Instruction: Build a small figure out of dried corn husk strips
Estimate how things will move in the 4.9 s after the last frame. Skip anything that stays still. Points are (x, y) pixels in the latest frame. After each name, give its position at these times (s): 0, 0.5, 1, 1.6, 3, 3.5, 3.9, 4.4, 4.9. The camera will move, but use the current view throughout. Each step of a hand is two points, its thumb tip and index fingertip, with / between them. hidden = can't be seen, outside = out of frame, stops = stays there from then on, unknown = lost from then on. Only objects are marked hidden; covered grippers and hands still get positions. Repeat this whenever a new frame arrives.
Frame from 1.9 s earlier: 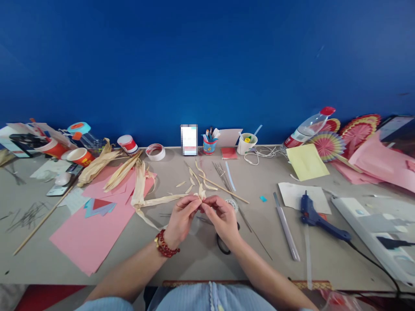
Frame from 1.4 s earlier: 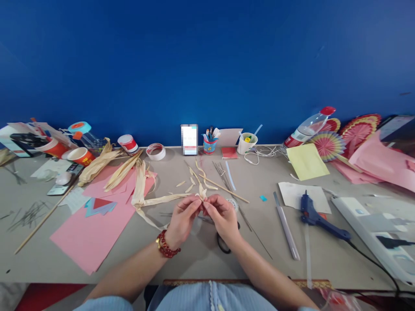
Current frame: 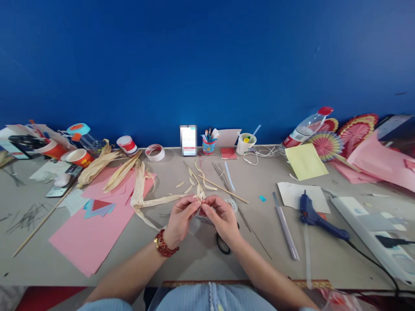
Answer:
blue hot glue gun: (310, 215) (310, 215) (310, 215) (310, 215) (310, 215) (310, 215) (311, 214) (321, 209) (303, 230)
right hand: (204, 205)/(204, 207) (206, 203)/(207, 209) (206, 207)/(202, 208) (207, 207)/(204, 208) (206, 207)/(206, 209) (259, 208)/(254, 199) (326, 226)/(320, 209) (328, 217)/(327, 207) (276, 229)/(272, 221)

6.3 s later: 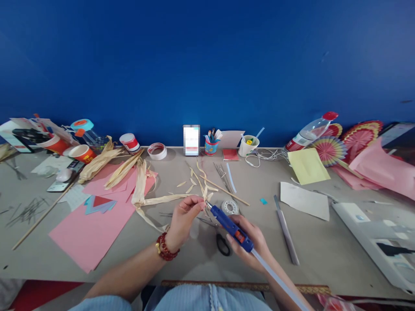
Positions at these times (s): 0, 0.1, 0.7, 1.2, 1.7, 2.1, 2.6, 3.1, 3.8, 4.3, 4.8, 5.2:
blue hot glue gun: (232, 229) (232, 229) (234, 228) (246, 223) (316, 216) (308, 219) stops
right hand: (231, 234)/(227, 225) (231, 235)/(227, 225) (230, 234)/(228, 227) (243, 231)/(233, 228) (310, 223)/(315, 216) (317, 227)/(310, 215) (272, 220)/(267, 216) (212, 207)/(211, 208) (212, 206)/(213, 208) (212, 206)/(213, 207) (209, 206)/(209, 208) (209, 206)/(209, 209)

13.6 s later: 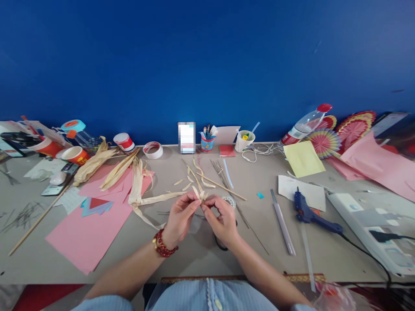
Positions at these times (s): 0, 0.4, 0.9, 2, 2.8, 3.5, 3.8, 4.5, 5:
left hand: (199, 201)/(197, 202) (199, 201)/(197, 201) (199, 201)/(197, 200) (197, 197)/(196, 196) (191, 192)/(191, 192) (195, 195)/(194, 195) (196, 197)/(195, 197) stops
right hand: (205, 206)/(205, 211) (205, 206)/(205, 211) (205, 207)/(205, 211) (203, 202)/(203, 200) (204, 198)/(202, 194) (200, 198)/(199, 199) (201, 197)/(202, 200) stops

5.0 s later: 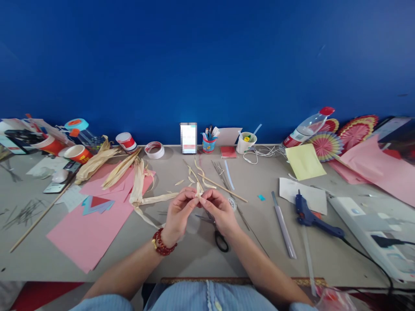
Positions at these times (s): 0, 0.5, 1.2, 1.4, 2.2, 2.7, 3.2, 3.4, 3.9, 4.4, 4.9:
right hand: (202, 199)/(204, 203) (202, 199)/(204, 203) (205, 200)/(205, 199) (207, 199)/(206, 200) (206, 196)/(211, 202) (207, 197)/(210, 202) (208, 195)/(210, 201) (209, 195)/(212, 202) (210, 194)/(206, 197) (201, 204)/(201, 205) (201, 204)/(200, 205)

